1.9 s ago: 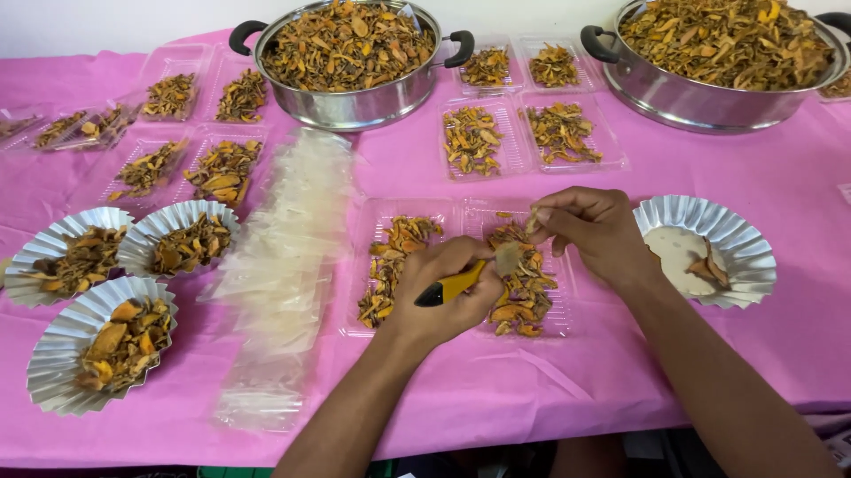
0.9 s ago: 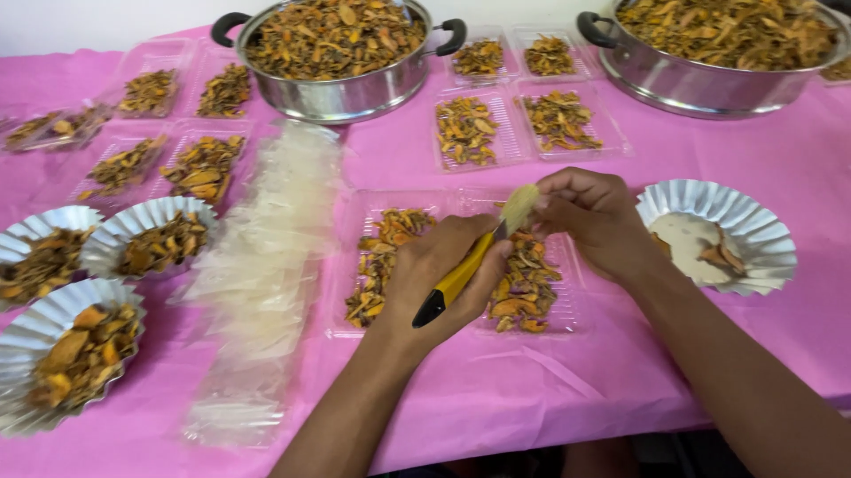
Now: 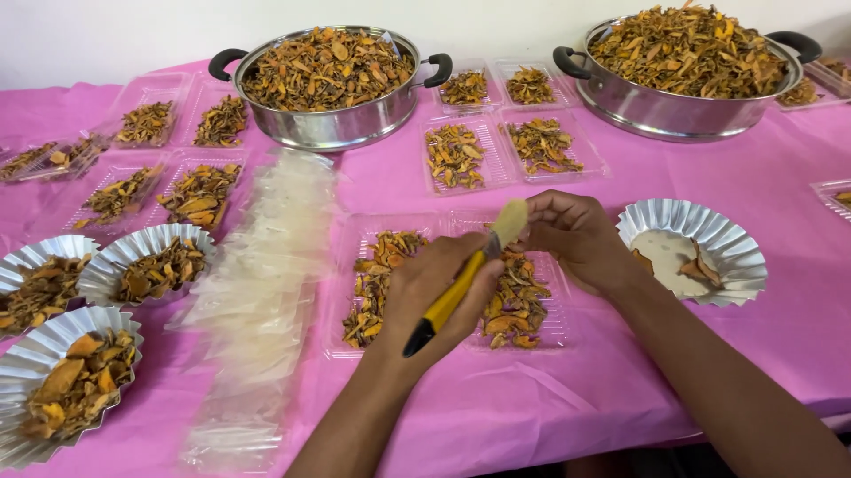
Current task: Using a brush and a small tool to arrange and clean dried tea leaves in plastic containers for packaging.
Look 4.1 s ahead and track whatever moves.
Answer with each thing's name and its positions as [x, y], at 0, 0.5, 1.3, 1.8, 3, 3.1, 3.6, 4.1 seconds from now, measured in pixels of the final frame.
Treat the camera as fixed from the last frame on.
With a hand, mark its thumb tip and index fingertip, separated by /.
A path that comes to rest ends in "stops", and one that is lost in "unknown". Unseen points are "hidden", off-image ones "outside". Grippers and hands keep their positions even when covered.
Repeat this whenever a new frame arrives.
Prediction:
yellow-handled brush: [464, 278] [458, 294] [450, 299] [454, 291] [449, 307] [452, 307] [461, 309] [461, 309]
thin dried brownish slice: [520, 225] [516, 225] [522, 224] [527, 218] [508, 234] stops
left hand: [497, 263]/[492, 245] [490, 271]/[488, 262] [480, 273]/[478, 265] [494, 268]/[487, 250] [492, 267]/[490, 246] [495, 271]/[493, 250] [496, 283]/[497, 269] [498, 280]/[498, 267]
right hand: [521, 232]/[516, 215] [525, 230]/[515, 213] [529, 237]/[514, 218] [527, 235]/[513, 215] [510, 257]/[497, 226] [513, 256]/[500, 224] [515, 253]/[501, 227] [516, 249]/[505, 223]

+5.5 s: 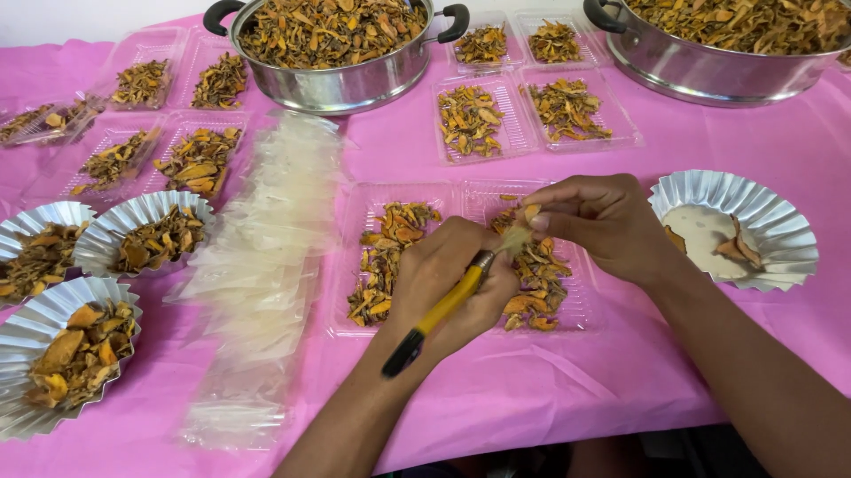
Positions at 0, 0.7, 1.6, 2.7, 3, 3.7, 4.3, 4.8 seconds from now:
yellow-handled brush: [460, 291] [471, 294] [457, 292] [478, 284] [470, 295] [472, 290] [461, 282] [473, 273]
left hand: [505, 253]/[503, 244] [520, 253]/[521, 239] [498, 252]/[498, 249] [506, 259]/[506, 255] [523, 249]/[522, 231] [519, 247]/[518, 234] [496, 247]/[496, 219] [509, 254]/[508, 239]

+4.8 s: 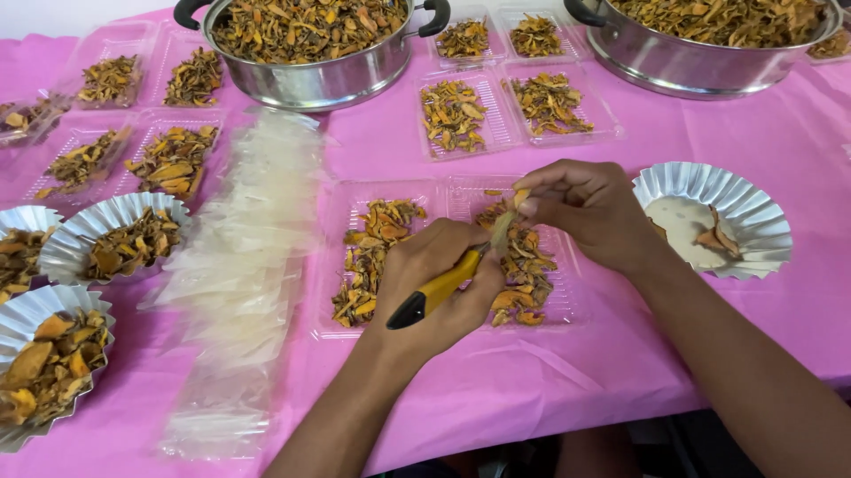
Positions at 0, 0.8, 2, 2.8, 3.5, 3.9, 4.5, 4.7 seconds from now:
yellow-handled brush: [459, 271] [482, 220] [475, 239] [477, 239] [475, 242] [476, 245] [456, 250] [454, 240]
thin dried brownish slice: [520, 198] hidden [539, 177] [535, 179] [540, 172] [535, 177] [536, 190] [537, 207]
left hand: [495, 251]/[494, 236] [517, 198]/[518, 189] [511, 209]/[511, 198] [505, 219]/[502, 209] [503, 217]/[505, 206] [515, 222]/[512, 213] [491, 221]/[494, 219] [498, 210]/[504, 203]
right hand: [527, 207]/[520, 185] [526, 198]/[522, 175] [539, 189]/[536, 167] [532, 190]/[527, 168] [540, 184]/[537, 160] [545, 188]/[541, 162] [544, 192]/[539, 173] [548, 194]/[542, 173]

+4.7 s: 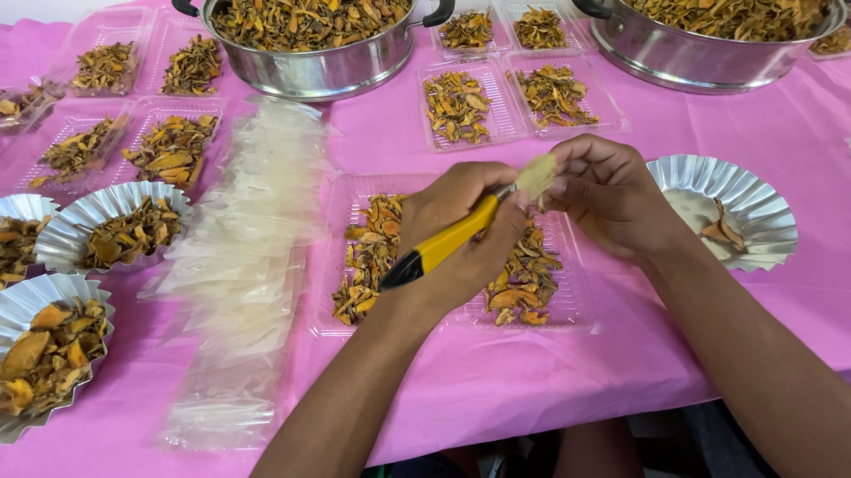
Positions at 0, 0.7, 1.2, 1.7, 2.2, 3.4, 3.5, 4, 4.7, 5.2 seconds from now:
yellow-handled brush: [467, 227] [458, 230] [465, 236] [464, 237] [454, 239] [457, 225] [464, 223] [463, 230] [469, 224] [479, 234]
dried orange slice: hidden hidden hidden hidden hidden [528, 187] [532, 188] [535, 189] [538, 190] [547, 162]
left hand: [512, 196]/[518, 188] [504, 213]/[507, 215] [506, 218]/[507, 213] [500, 216]/[504, 205] [496, 189]/[496, 195] [498, 187]/[497, 183] [505, 195]/[503, 191] [519, 187]/[512, 173] [521, 182]/[515, 167] [534, 208]/[534, 201]
right hand: [557, 184]/[550, 163] [557, 185]/[552, 167] [595, 171]/[592, 160] [636, 135]/[673, 173] [496, 221]/[517, 219] [536, 164]/[524, 151] [539, 162]/[528, 151] [555, 172]/[545, 157] [552, 177]/[547, 165] [552, 170]/[545, 156]

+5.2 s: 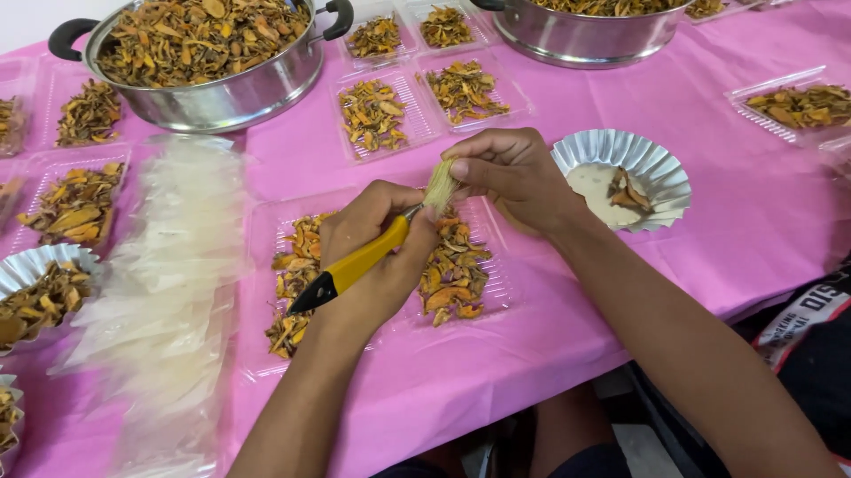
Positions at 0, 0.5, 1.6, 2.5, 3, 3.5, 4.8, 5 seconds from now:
dried orange slice: [449, 161] hidden [455, 161] [454, 163] [454, 164] [436, 195] [447, 169] [447, 170]
left hand: [428, 211]/[427, 205] [425, 204]/[420, 190] [429, 211]/[424, 207] [434, 205]/[427, 191] [426, 222]/[425, 224] [415, 212]/[416, 216] [419, 212]/[416, 210] [417, 201]/[409, 190]
right hand: [455, 167]/[447, 155] [452, 173]/[442, 159] [459, 167]/[450, 154] [462, 169]/[453, 159] [464, 161]/[453, 152] [444, 196]/[434, 183] [457, 166]/[440, 156] [457, 172]/[440, 162]

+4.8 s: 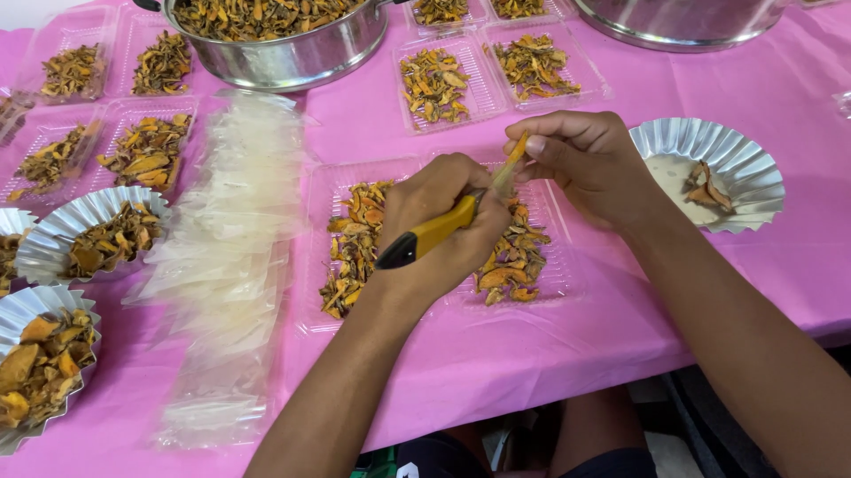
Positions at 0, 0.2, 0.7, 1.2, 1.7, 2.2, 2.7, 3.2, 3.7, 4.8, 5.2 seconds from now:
yellow-handled brush: [453, 219] [445, 217] [439, 225] [436, 222] [438, 226] [437, 231] [438, 227] [452, 216] [451, 200] [476, 312] [489, 278]
dried orange slice: [519, 146] [519, 148] [520, 151] [511, 159] [513, 151] [512, 154] [515, 150] [511, 139] [508, 129] hidden hidden
left hand: [494, 187]/[491, 184] [497, 174]/[489, 162] [488, 183]/[485, 180] [492, 186]/[490, 180] [493, 187]/[486, 181] [494, 193]/[492, 188] [494, 190]/[492, 183] [504, 178]/[494, 163] [489, 168]/[483, 162] [528, 310]/[503, 263] [521, 260]/[492, 247]
right hand: [531, 144]/[512, 133] [529, 150]/[511, 139] [530, 149]/[512, 139] [524, 152]/[506, 141] [522, 153]/[503, 137] [522, 151]/[506, 133] [525, 144]/[510, 129] [526, 147]/[510, 130] [513, 126]/[502, 112] [530, 66]/[519, 59] [552, 59]/[544, 52]

